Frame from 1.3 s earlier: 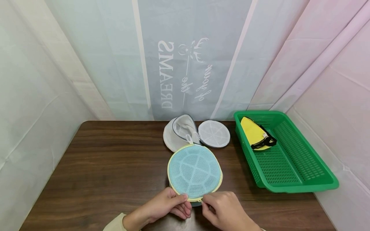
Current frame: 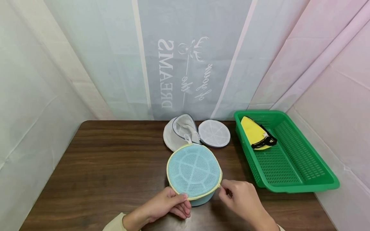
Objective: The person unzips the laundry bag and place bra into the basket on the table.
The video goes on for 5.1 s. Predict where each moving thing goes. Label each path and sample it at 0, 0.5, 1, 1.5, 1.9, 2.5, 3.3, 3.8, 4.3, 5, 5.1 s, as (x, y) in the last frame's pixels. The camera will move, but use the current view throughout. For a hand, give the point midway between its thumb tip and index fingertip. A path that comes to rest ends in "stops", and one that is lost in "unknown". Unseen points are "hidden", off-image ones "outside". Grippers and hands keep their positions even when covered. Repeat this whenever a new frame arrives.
left hand: (192, 206) (192, 206) (192, 206) (191, 204) (191, 202) (191, 200) (192, 199) (193, 200) (192, 202) unknown
right hand: (231, 196) (234, 185) (234, 185) (233, 188) (234, 190) (230, 198) (213, 209) (205, 212) stops

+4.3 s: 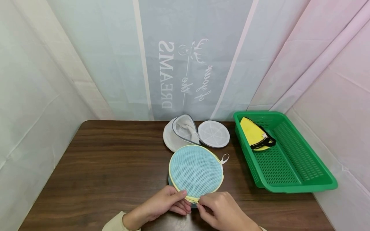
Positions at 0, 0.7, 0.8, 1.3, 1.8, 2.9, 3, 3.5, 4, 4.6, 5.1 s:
right hand: (203, 213) (205, 212) (205, 211) (210, 210) (214, 210) (232, 196) (233, 195) (236, 191) (236, 186) stops

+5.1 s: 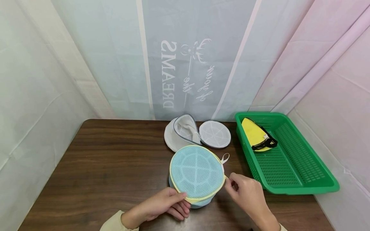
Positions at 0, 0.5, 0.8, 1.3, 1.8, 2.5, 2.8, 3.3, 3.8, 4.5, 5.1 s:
blue mesh laundry bag with yellow trim: (197, 175) (197, 174) (196, 174) (196, 174) (197, 174) (197, 174) (197, 174) (197, 173) (196, 172) (192, 173) (184, 175)
left hand: (191, 204) (180, 190) (178, 185) (178, 183) (179, 183) (179, 185) (180, 187) (179, 187) (178, 186) (173, 186) (164, 185)
right hand: (236, 187) (235, 184) (224, 185) (197, 193) (186, 197) (188, 194) (189, 197) (189, 197) (189, 196) (193, 190) (209, 179)

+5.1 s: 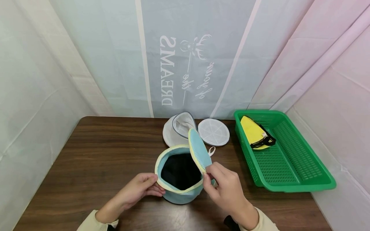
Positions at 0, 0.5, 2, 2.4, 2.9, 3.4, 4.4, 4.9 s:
right hand: (209, 177) (223, 170) (235, 177) (238, 182) (239, 192) (238, 195) (224, 174) (203, 171)

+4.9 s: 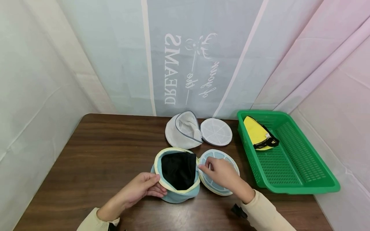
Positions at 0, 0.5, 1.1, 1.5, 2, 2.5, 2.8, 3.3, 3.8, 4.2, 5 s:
black bra: (179, 169) (179, 169) (179, 169) (178, 171) (177, 171) (176, 172) (178, 171) (181, 166) (183, 165) (189, 165) (221, 149)
right hand: (205, 170) (194, 167) (190, 169) (191, 178) (191, 179) (190, 179) (190, 174) (197, 166) (201, 165) (208, 163) (242, 150)

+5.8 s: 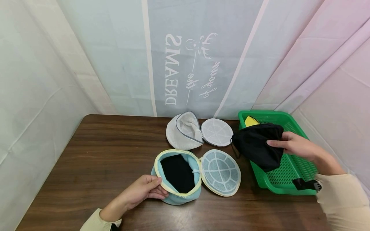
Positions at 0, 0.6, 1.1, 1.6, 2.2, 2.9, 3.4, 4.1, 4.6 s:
black bra: (258, 145) (280, 149) (286, 154) (279, 163) (277, 167) stops
right hand: (280, 146) (305, 146) (309, 154) (292, 159) (291, 167) (293, 168) unknown

